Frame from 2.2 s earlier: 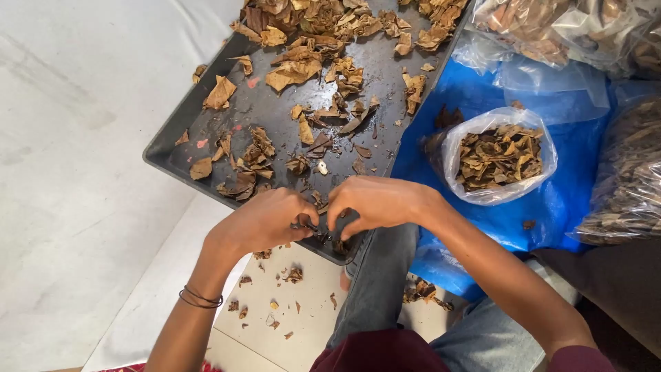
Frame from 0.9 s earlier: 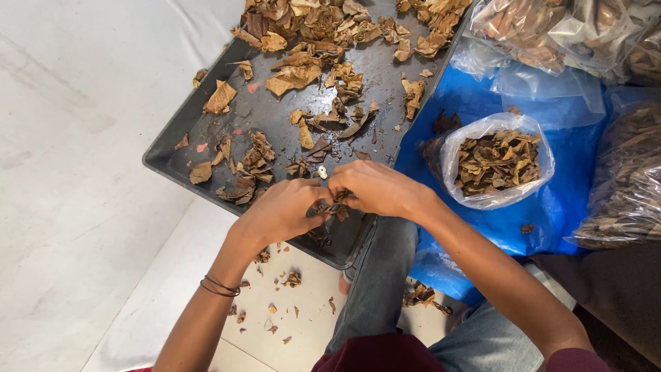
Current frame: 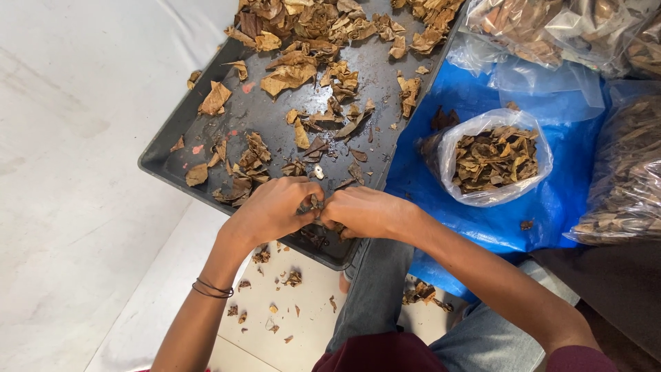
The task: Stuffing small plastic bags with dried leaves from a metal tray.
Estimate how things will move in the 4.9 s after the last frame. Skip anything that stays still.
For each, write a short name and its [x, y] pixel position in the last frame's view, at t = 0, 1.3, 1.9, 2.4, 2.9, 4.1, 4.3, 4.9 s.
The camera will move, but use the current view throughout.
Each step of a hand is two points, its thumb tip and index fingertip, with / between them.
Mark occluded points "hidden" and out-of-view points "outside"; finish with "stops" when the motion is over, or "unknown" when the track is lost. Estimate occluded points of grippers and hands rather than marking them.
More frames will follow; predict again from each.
bunch of dried leaf pieces: [318, 210] [489, 159] [543, 154] [544, 151] [533, 136] hidden hidden hidden
bunch of dried leaf pieces: [239, 189] [239, 189] [239, 189] [239, 189] [239, 189] [275, 179] [271, 187] [271, 185]
left hand: [314, 211]/[325, 186] [448, 163]/[462, 144] [517, 176]/[526, 148] [519, 173]/[532, 147] [496, 153]/[510, 134] [270, 199]/[275, 178] [264, 219]/[263, 197] [264, 201]/[268, 193]
right hand: [344, 238]/[336, 226] [484, 170]/[468, 156] [552, 156]/[543, 154] [556, 156]/[551, 149] [528, 139]/[518, 131] [303, 178]/[289, 162] [295, 186]/[282, 173] [283, 185]/[277, 181]

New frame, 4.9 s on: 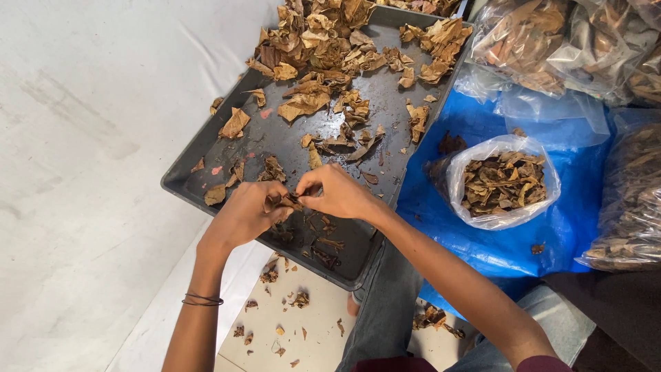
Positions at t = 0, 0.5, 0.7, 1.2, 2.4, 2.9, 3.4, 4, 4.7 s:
bunch of dried leaf pieces: [289, 200] [277, 198] [274, 199] [269, 181] [267, 173] [333, 128] [458, 109] [518, 161] [516, 172]
left hand: [285, 213]/[289, 205] [277, 212]/[273, 194] [255, 208]/[255, 191] [264, 221]/[258, 212] [261, 193]/[262, 191] [333, 150]/[334, 147] [456, 139]/[452, 133] [511, 179]/[507, 169] [503, 187]/[503, 175]
right hand: [303, 199]/[297, 195] [291, 197]/[284, 191] [290, 193]/[285, 188] [286, 165]/[282, 157] [282, 177]/[277, 170] [345, 140]/[343, 125] [464, 126]/[466, 111] [530, 168]/[529, 157] [527, 182]/[521, 177]

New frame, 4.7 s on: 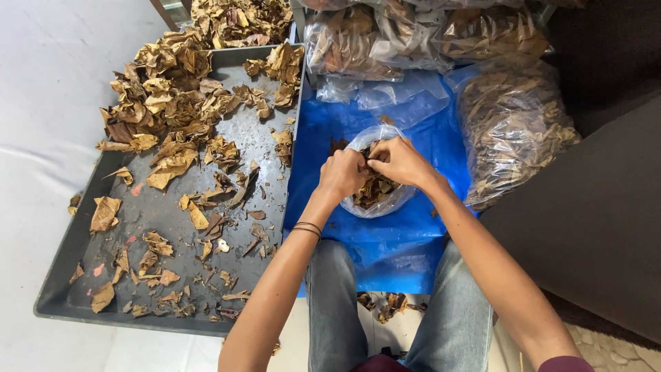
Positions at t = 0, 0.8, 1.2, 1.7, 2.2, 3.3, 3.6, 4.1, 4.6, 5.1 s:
bunch of dried leaf pieces: [367, 158] [375, 176] [378, 182] [378, 182] [379, 181] hidden hidden hidden hidden hidden
left hand: [363, 175]/[361, 164] [368, 190]/[366, 186] [368, 195]/[366, 196] [377, 199]/[375, 196] [377, 198]/[376, 192] [358, 174]/[347, 164] [301, 157]/[302, 149] [254, 161]/[255, 152] [230, 170]/[229, 160] [221, 180]/[222, 171]
right hand: [373, 165]/[370, 162] [379, 176]/[379, 174] [378, 176]/[378, 178] [384, 176]/[381, 182] [383, 176]/[379, 180] [368, 160]/[364, 158] [309, 156]/[304, 138] [280, 163]/[278, 151] [281, 163]/[282, 145] [269, 158]/[254, 149]

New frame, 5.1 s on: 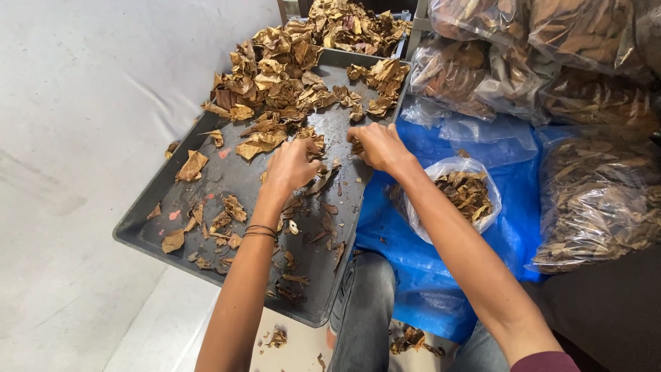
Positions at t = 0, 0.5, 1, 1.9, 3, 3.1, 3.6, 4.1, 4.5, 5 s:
bunch of dried leaf pieces: [357, 147] [320, 159] [316, 169] [327, 171] [446, 167] [451, 171] [453, 184] [449, 195] [446, 199] [451, 203]
left hand: [317, 163]/[318, 156] [308, 168]/[306, 158] [303, 170]/[301, 160] [320, 177]/[321, 169] [436, 175]/[445, 156] [443, 180]/[450, 165] [453, 190]/[459, 181] [447, 198]/[451, 189] [442, 202]/[446, 196] [439, 205]/[443, 202]
right hand: [362, 157]/[352, 145] [338, 168]/[316, 154] [335, 177]/[306, 156] [339, 179]/[328, 167] [463, 178]/[459, 166] [470, 182]/[465, 171] [474, 199]/[472, 187] [469, 209]/[467, 198] [467, 209]/[467, 200] [469, 210]/[467, 181]

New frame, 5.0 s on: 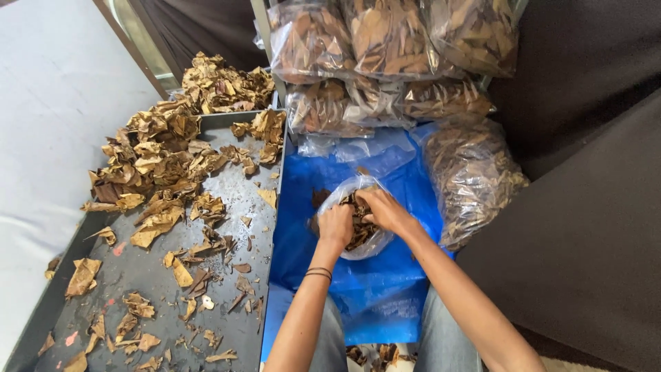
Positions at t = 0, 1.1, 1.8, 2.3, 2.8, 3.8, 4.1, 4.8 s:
bunch of dried leaf pieces: [360, 213] [364, 211] [374, 215] [374, 216] [374, 216] hidden hidden hidden
bunch of dried leaf pieces: hidden hidden hidden hidden [204, 207] [204, 207] [204, 207] [201, 230]
left hand: [345, 221]/[349, 216] [355, 228]/[352, 225] [367, 231]/[364, 229] [363, 224]/[358, 223] [361, 222]/[357, 217] [289, 200]/[285, 197] [224, 228]/[219, 224] [180, 270]/[169, 266]
right hand: [365, 218]/[355, 193] [371, 222]/[362, 209] [377, 224]/[371, 219] [376, 221]/[369, 212] [377, 219]/[364, 208] [308, 187]/[299, 180] [238, 214]/[230, 200] [205, 236]/[199, 227]

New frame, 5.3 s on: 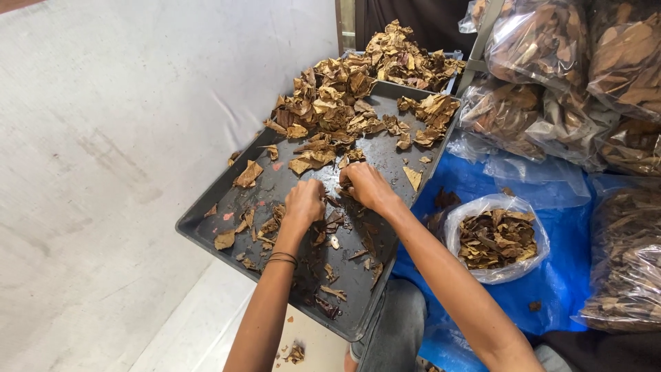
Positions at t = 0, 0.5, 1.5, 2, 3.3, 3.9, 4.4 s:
bunch of dried leaf pieces: [342, 188] [335, 191] [359, 169] [437, 169] [529, 232] [518, 240] [516, 243]
left hand: [319, 202]/[324, 198] [322, 192]/[325, 183] [356, 173]/[353, 160] [434, 168]/[436, 155] [528, 235]/[528, 225] [500, 237]/[500, 239] [499, 239]/[502, 239]
right hand: [350, 188]/[343, 184] [344, 190]/[337, 182] [366, 174]/[361, 158] [448, 173]/[445, 156] [532, 237]/[528, 226] [527, 244]/[524, 243] [529, 248]/[523, 248]

